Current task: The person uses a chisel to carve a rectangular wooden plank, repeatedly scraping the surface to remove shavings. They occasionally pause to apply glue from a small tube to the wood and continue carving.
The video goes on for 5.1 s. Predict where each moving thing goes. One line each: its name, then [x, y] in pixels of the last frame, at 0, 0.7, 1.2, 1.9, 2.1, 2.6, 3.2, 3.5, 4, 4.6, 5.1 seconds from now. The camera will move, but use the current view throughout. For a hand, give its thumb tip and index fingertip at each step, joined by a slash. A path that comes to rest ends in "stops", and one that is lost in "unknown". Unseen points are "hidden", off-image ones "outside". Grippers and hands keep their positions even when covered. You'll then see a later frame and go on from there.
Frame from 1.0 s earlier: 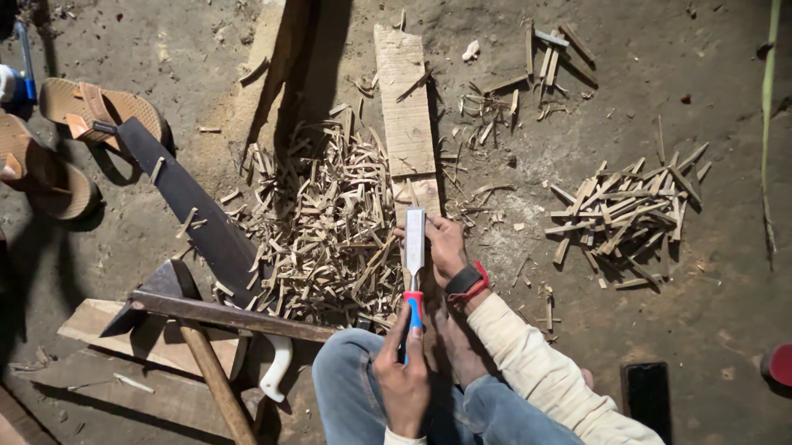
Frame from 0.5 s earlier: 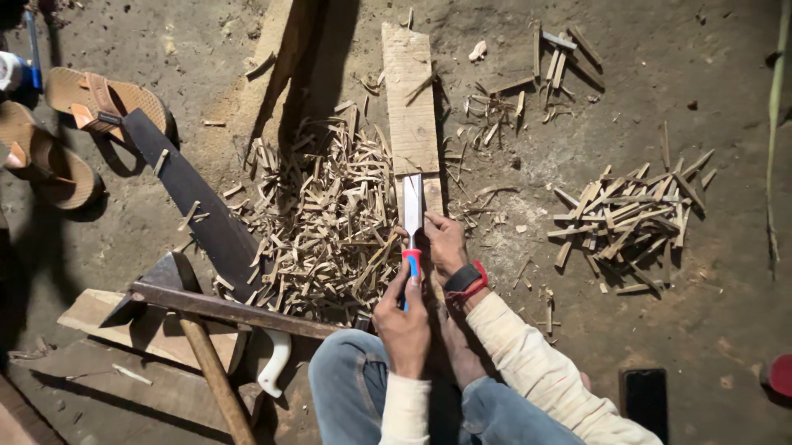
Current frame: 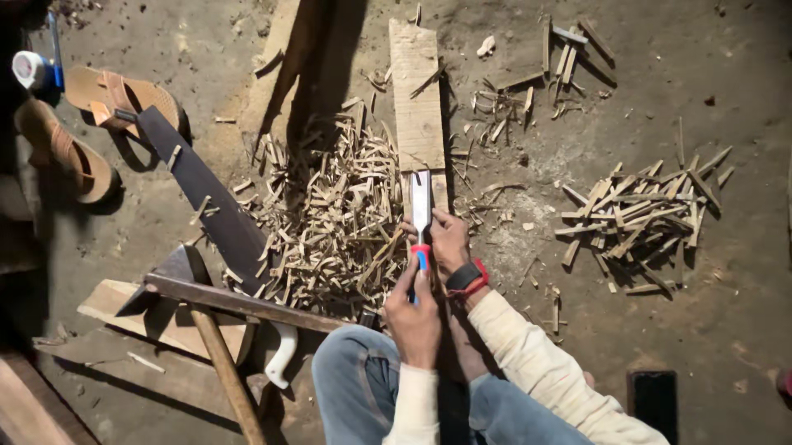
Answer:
chisel with blue and red handle: [421, 235] [400, 275] [422, 266] [423, 280] [424, 279] [425, 291] [402, 285] [407, 284] [413, 284] [419, 275] [416, 263]
thin wooden stick: [520, 80] [520, 80] [520, 80] [520, 80] [520, 80] [494, 120] [466, 163] [442, 189] [434, 197] [428, 198] [425, 193]
left hand: [420, 280]/[412, 262] [406, 324]/[393, 302] [423, 316]/[416, 289] [425, 329]/[411, 303] [425, 328]/[410, 302] [428, 339]/[413, 315] [419, 339]/[399, 314] [423, 336]/[403, 311] [428, 336]/[406, 312] [424, 330]/[412, 301] [419, 308]/[408, 283]
right hand: [426, 213]/[417, 208] [439, 215]/[434, 211] [436, 219]/[436, 211] [567, 222]/[574, 212] [561, 221]/[576, 208] [523, 91]/[520, 84] [489, 160]/[488, 148] [464, 201]/[461, 192] [452, 213]/[446, 210] [438, 222]/[437, 213] [437, 223]/[435, 214]

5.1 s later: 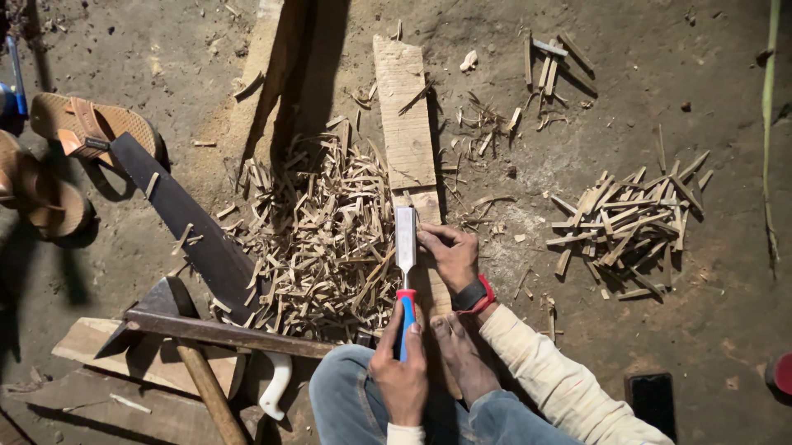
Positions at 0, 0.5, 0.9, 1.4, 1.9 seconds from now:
chisel with blue and red handle: [406, 278] [391, 276] [409, 294] [409, 275] [412, 273]
left hand: [412, 324]/[399, 299] [408, 331]/[392, 306] [416, 347]/[404, 322] [419, 326]/[407, 302] [424, 315]/[413, 296]

